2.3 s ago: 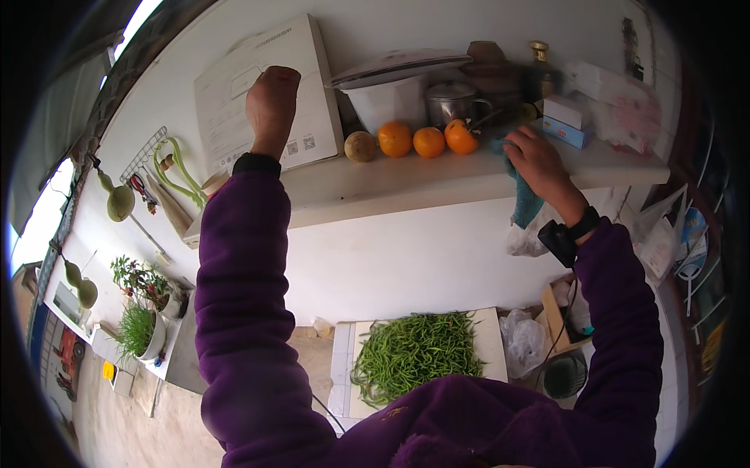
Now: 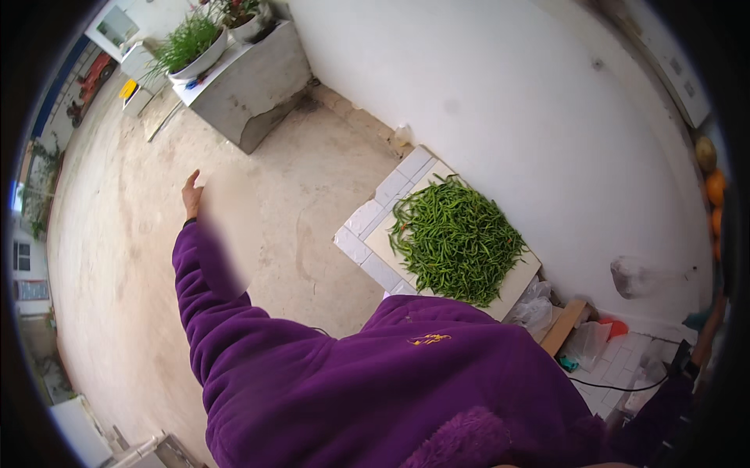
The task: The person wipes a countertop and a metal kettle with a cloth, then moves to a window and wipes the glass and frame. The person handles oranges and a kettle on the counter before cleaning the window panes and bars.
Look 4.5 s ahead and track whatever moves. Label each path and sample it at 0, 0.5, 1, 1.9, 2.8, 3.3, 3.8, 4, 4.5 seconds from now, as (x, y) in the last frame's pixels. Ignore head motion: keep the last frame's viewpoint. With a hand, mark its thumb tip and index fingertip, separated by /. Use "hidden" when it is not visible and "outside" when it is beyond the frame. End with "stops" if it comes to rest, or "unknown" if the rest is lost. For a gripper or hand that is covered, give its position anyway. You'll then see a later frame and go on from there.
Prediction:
teal cleaning cloth: hidden (689, 295) (689, 294) (686, 279) (699, 288) (701, 287) (707, 258) (711, 273) (696, 365)
left hand: (203, 189)/(196, 172) outside unknown

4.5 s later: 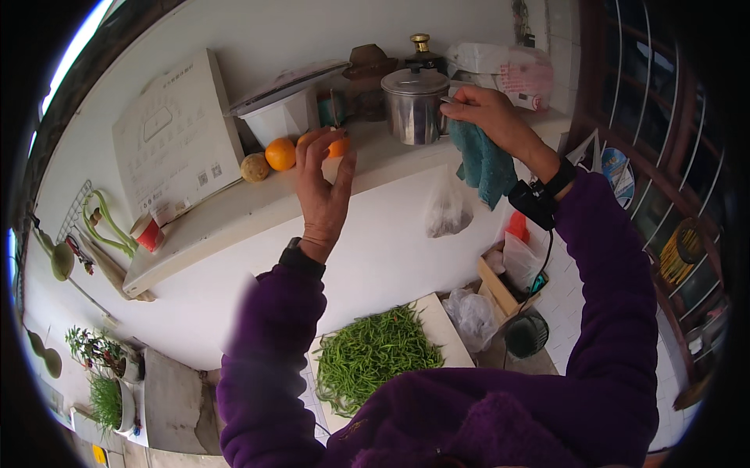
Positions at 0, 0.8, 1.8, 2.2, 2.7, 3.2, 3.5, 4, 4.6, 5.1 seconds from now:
teal cleaning cloth: (483, 161) (440, 335) (412, 336) (416, 327) (411, 323) (349, 310) (391, 311) (397, 302) (391, 334) (348, 295)
small steel kettle with lid: (415, 105) (371, 260) (356, 321) (356, 320) (352, 311) (363, 326) (366, 330) (365, 326) (361, 316) (351, 316)
left hand: (354, 154)/(340, 133) (392, 279)/(380, 257) (397, 341)/(351, 293) (391, 338)/(345, 296) (371, 328)/(360, 308) (369, 329)/(357, 312) (377, 343)/(362, 318) (364, 343)/(360, 321) (376, 330)/(374, 319) (371, 333)/(366, 314)
right hand: (443, 108)/(455, 116) (405, 309)/(407, 292) (381, 315)/(378, 305) (384, 305)/(383, 297) (381, 299)/(379, 288) (353, 331)/(343, 321) (359, 295)/(362, 299) (378, 296)/(358, 294) (383, 309)/(373, 313) (356, 307)/(348, 292)

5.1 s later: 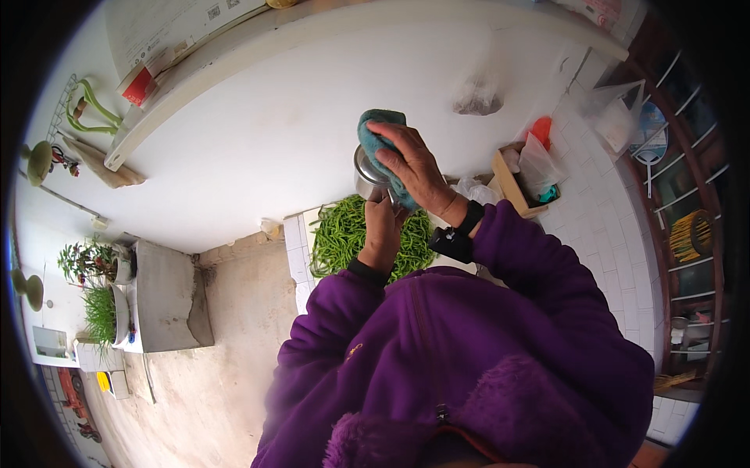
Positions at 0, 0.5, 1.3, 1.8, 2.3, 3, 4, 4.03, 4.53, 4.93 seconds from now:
teal cleaning cloth: (380, 138) (377, 154) (414, 129) (514, 11) (507, 24) (495, 3) (507, 37) (507, 36) (467, 33) (474, 13)
small steel kettle with lid: (373, 170) (387, 184) (412, 161) (423, 145) (410, 122) (375, 124) outside outside outside outside
left hand: (391, 193)/(387, 172) (398, 200)/(405, 193) (410, 185)/(423, 183) (409, 190)/(427, 184) (385, 151)/(417, 176) (373, 133)/(380, 143) outside/(461, 7) outside/(461, 10) outside outside
right hand: (387, 153)/(379, 135) (391, 197)/(376, 191) (433, 137)/(424, 123) outside (490, 1)/outside (496, 2)/outside outside outside outside outside

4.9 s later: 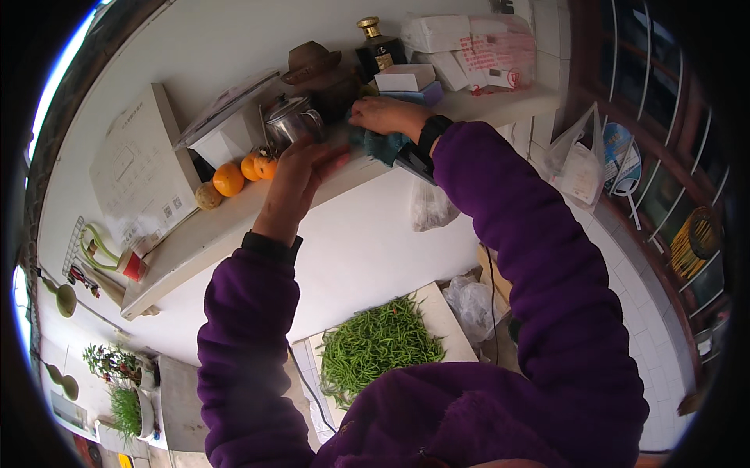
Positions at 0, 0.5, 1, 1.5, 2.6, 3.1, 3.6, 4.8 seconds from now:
teal cleaning cloth: (382, 144) (410, 166) (455, 140) (398, 129) (489, 137) (447, 122) (413, 62) (443, 105)
small light blue box: (417, 95) (417, 95) (417, 95) (417, 95) (417, 95) (394, 100) (382, 111) (382, 111)
small white box: (404, 78) (404, 78) (404, 78) (404, 78) (404, 78) (388, 80) (374, 89) (374, 89)
left hand: (324, 143)/(332, 135) (295, 165)/(301, 156) (308, 170)/(310, 162) (303, 166)/(308, 156) (298, 164)/(303, 157) (299, 166)/(303, 160) (301, 167)/(305, 160) (303, 170)/(308, 162)
right hand: (351, 125)/(355, 125) (394, 143)/(383, 137) (444, 117)/(435, 109) (371, 118)/(365, 109) (492, 121)/(482, 104) (424, 88)/(414, 74) (399, 43)/(396, 19) (435, 111)/(430, 97)

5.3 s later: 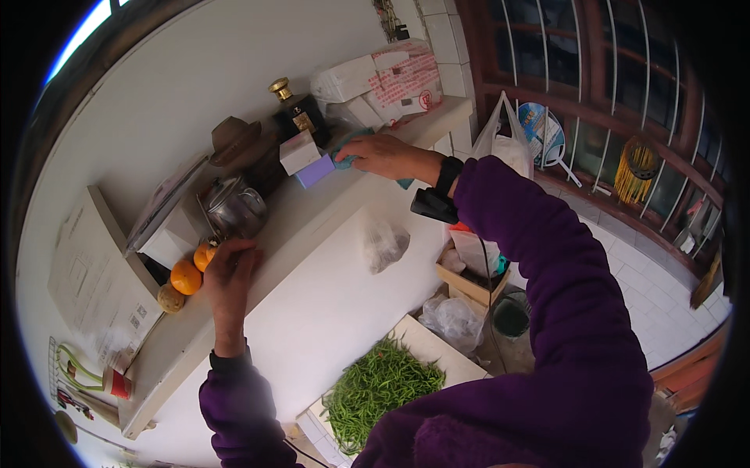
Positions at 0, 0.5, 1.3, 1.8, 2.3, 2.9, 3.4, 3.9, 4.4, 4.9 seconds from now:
teal cleaning cloth: (349, 152) (461, 121) (472, 126) (421, 187) (378, 153) (395, 177) (362, 151) (389, 308) (353, 363) (334, 377)
left hand: (249, 252)/(250, 243) (245, 257)/(244, 247) (244, 254)/(246, 246) (253, 249)/(256, 242) (257, 250)/(260, 242) (256, 249)/(259, 240) (253, 247)/(257, 238) (310, 292)/(313, 264) (355, 369)/(349, 359) (323, 388)/(317, 370)
right hand: (360, 163)/(347, 158) (453, 105)/(448, 104) (459, 101)/(454, 99) (400, 150)/(392, 137) (343, 149)/(333, 142) (359, 159)/(350, 153) (354, 104)/(339, 114) (373, 291)/(356, 294) (315, 185)/(306, 182) (318, 277)/(290, 271)

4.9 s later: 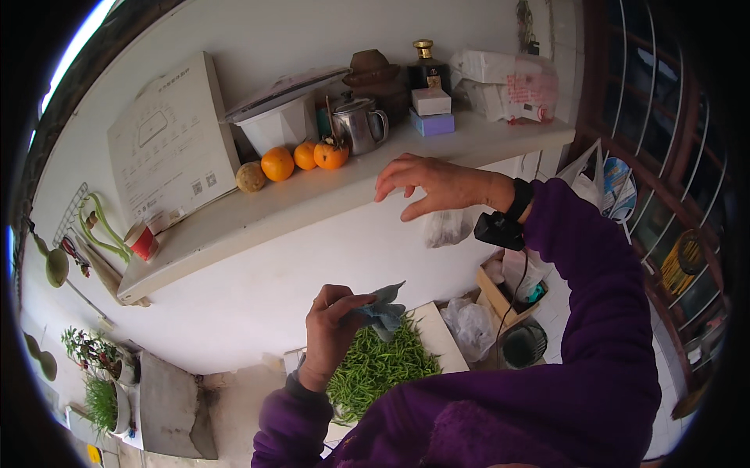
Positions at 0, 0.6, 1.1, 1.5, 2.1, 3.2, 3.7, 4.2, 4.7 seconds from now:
teal cleaning cloth: (380, 310) (386, 203) (447, 91) (372, 56) (374, 71) (393, 61) (380, 75) (387, 80) (380, 68)
left hand: (362, 319)/(369, 297) (377, 198)/(363, 178) (291, 182)/(290, 180) (274, 189)/(275, 192) (280, 196)/(278, 197) (273, 192)/(272, 196) stops
right hand: (412, 211)/(390, 196) (423, 212)/(388, 183) (452, 38)/(437, 49) (351, 45)/(362, 45) (369, 67)/(363, 52) (379, 43)/(378, 43) (373, 76)/(365, 66) (386, 78)/(373, 69) (377, 63)/(374, 59)

